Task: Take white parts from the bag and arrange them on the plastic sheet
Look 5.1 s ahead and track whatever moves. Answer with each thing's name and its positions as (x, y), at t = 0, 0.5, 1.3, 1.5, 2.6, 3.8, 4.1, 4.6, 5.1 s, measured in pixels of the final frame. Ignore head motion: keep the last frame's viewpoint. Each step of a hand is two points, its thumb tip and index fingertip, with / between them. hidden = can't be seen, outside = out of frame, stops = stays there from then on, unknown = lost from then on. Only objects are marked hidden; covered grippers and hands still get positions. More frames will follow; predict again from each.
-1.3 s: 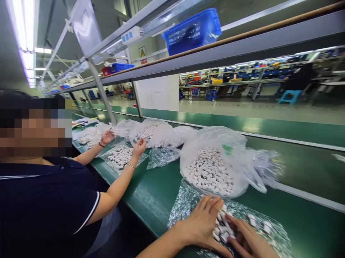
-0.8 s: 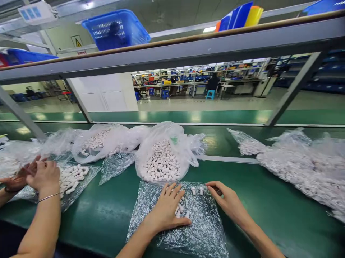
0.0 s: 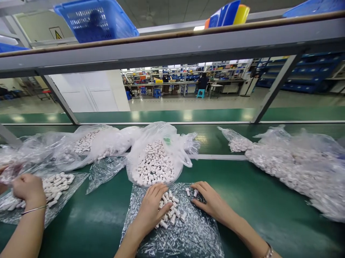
pile of small white plastic parts: (169, 209) (169, 209) (169, 209) (169, 209) (169, 209) (169, 209) (165, 210) (160, 210) (160, 210)
left hand: (170, 202)/(170, 190) (168, 200)/(168, 187) (164, 195)/(164, 184) (162, 195)/(162, 183) stops
right hand: (193, 198)/(190, 188) (192, 197)/(190, 192) (195, 197)/(191, 191) (194, 197)/(190, 189) (194, 197)/(189, 190) (197, 210)/(196, 209) (177, 209)/(173, 205) (183, 209)/(183, 208) (188, 217)/(186, 216)

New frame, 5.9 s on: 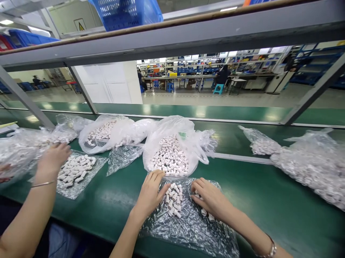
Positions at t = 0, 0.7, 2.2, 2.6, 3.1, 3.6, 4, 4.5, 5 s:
pile of small white plastic parts: (174, 199) (174, 199) (173, 201) (174, 203) (189, 201) (196, 198) stops
left hand: (168, 184)/(168, 174) (161, 182)/(162, 176) (161, 182)/(162, 178) (161, 182)/(162, 178) (161, 182)/(162, 178) (161, 182)/(162, 179) (161, 182)/(162, 179) (167, 191)/(170, 190) (175, 176)/(177, 177)
right hand: (193, 195)/(193, 195) (187, 192)/(184, 189) (183, 197)/(182, 197) (172, 194)/(168, 192) (179, 214)/(179, 208) (173, 211)/(173, 208) (175, 210)/(172, 206) (181, 204)/(180, 204) (181, 169)/(181, 168)

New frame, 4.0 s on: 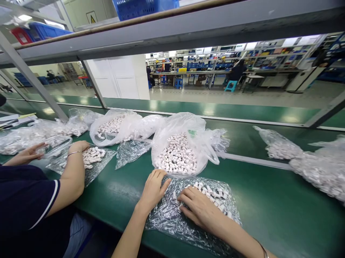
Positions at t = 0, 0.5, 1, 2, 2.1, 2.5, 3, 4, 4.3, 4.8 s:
small white plastic part: hidden hidden hidden hidden (191, 169) (187, 181) hidden hidden hidden hidden
left hand: (169, 179)/(170, 176) (175, 188)/(178, 188) (184, 174)/(186, 175) (184, 183)/(186, 184) stops
right hand: (182, 207)/(180, 204) (189, 202)/(188, 203) (189, 168)/(190, 167) (190, 169)/(193, 168) (189, 172)/(192, 169) (189, 184)/(190, 181) (188, 173)/(186, 172) (191, 158)/(191, 163) (190, 157)/(190, 161) (189, 159)/(189, 165)

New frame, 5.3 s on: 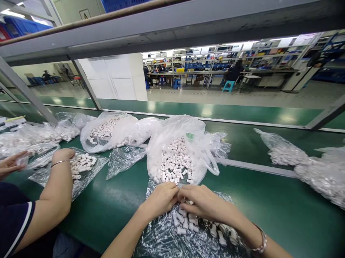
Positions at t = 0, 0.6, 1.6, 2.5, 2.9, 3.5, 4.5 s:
small white plastic part: hidden (181, 173) (194, 168) (186, 205) hidden hidden hidden
right hand: (183, 201)/(183, 202) (181, 176)/(181, 175) (192, 160)/(186, 163) (183, 208)/(184, 208) (176, 182)/(174, 181) (179, 168)/(178, 167) (175, 175)/(173, 172)

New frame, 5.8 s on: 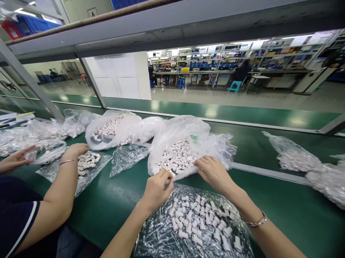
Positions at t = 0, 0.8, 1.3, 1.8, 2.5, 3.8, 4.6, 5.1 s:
small white plastic part: hidden hidden (194, 173) (192, 169) (191, 167) (188, 202) hidden hidden
small white plastic part: hidden hidden hidden hidden hidden hidden (192, 165) (195, 176)
left hand: (171, 179)/(172, 182) (177, 191)/(175, 195) stops
right hand: (200, 169)/(196, 169) (200, 176)/(200, 178) (196, 173)/(195, 176) (191, 168)/(192, 176) (189, 165)/(189, 173) (189, 205)/(187, 204) (192, 166)/(191, 169) (194, 177)/(196, 176)

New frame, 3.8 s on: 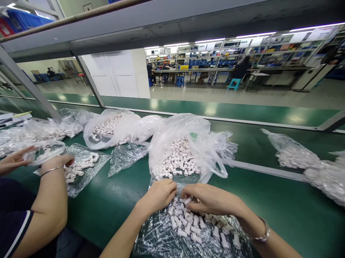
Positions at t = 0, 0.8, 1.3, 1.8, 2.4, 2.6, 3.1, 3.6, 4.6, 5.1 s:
small white plastic part: hidden (191, 164) (194, 174) (187, 169) (189, 166) (186, 168) (192, 188) hidden hidden hidden
small white plastic part: hidden hidden hidden hidden hidden hidden hidden hidden (190, 170) (195, 164)
right hand: (188, 204)/(186, 202) (191, 165)/(190, 168) (193, 175)/(194, 174) (186, 170)/(185, 171) (191, 158)/(188, 164) (183, 169)/(184, 168) (184, 192)/(186, 195) (187, 185)/(186, 186) (190, 171)/(190, 170) (193, 157)/(193, 165)

